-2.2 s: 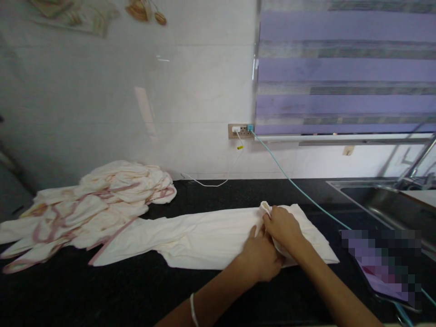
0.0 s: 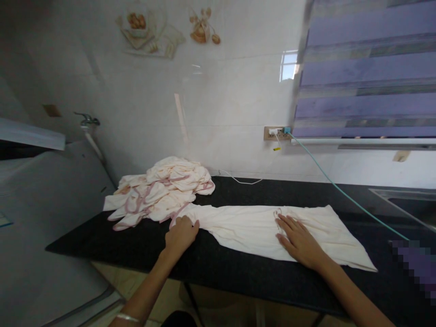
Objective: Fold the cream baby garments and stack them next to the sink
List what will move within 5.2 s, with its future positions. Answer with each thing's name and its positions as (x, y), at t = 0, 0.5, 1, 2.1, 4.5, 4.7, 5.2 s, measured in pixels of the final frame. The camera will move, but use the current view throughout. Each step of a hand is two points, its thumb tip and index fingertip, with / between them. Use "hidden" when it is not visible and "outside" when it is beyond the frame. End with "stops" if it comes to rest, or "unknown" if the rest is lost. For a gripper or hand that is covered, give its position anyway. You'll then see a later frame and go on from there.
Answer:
cream baby garment with pink trim: (266, 233) (268, 231) (268, 231) (266, 232) (281, 234) (278, 235) (257, 232)

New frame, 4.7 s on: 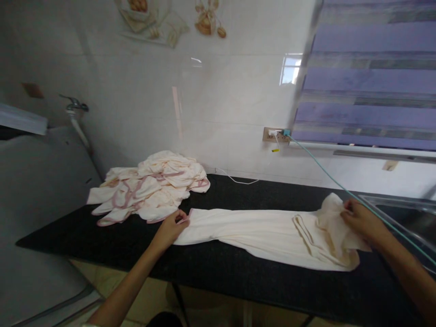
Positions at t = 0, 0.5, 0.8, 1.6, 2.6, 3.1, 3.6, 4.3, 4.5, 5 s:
cream baby garment with pink trim: (272, 236) (249, 233) (238, 232) (243, 235) (246, 231) (261, 232) (279, 237) (266, 234) (260, 234) (260, 234)
left hand: (190, 220)/(186, 221) (189, 219)/(185, 220) (189, 219)/(185, 220) (188, 217)/(184, 216) (202, 213)/(198, 217) (247, 197)/(241, 189) (297, 221)/(290, 228) (252, 225)/(253, 215) (248, 233)/(244, 216) (243, 223)/(244, 211)
right hand: (339, 212)/(339, 211) (281, 204)/(278, 199) (258, 199)/(257, 193) (234, 219)/(237, 214) (253, 243)/(247, 228) (252, 243)/(245, 226) (258, 249)/(251, 240) (257, 230)/(255, 217) (260, 237)/(265, 220) (262, 231)/(261, 212)

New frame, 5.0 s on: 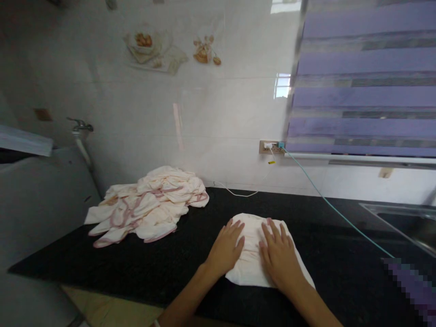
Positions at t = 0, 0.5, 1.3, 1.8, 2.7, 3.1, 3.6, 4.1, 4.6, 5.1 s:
cream baby garment with pink trim: (259, 252) (270, 243) (324, 216) (325, 209) stops
left hand: (243, 239)/(244, 226) (259, 239)/(259, 227) (311, 210)/(304, 203) (315, 206)/(308, 199) (257, 230)/(256, 222) (264, 239)/(261, 242) (264, 243)/(261, 245) stops
right hand: (262, 247)/(261, 227) (263, 247)/(263, 233) (314, 211)/(316, 208) (320, 208)/(321, 206) (285, 228)/(281, 224) (274, 243)/(272, 247) (276, 243)/(273, 246) (276, 245)/(273, 248) stops

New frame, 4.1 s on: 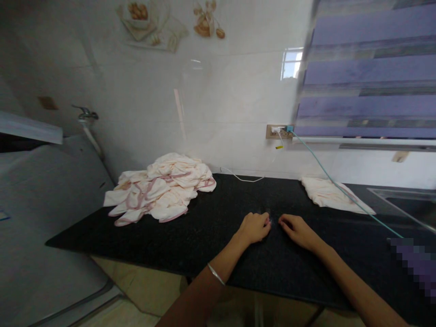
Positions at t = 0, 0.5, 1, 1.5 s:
left hand: (270, 224)/(267, 225) (270, 224)/(267, 226) (271, 224)/(267, 226) (235, 198)/(235, 200)

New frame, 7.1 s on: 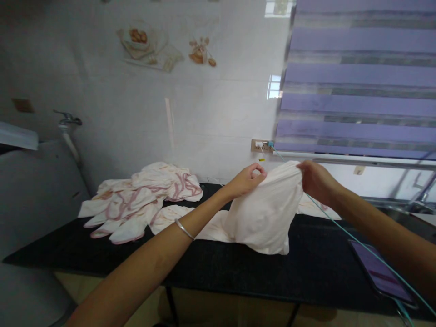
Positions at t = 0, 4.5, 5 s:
cream baby garment with pink trim: (252, 216) (250, 259) (256, 262)
left hand: (270, 176)/(263, 178) (130, 261)/(150, 247) (226, 225)/(224, 215)

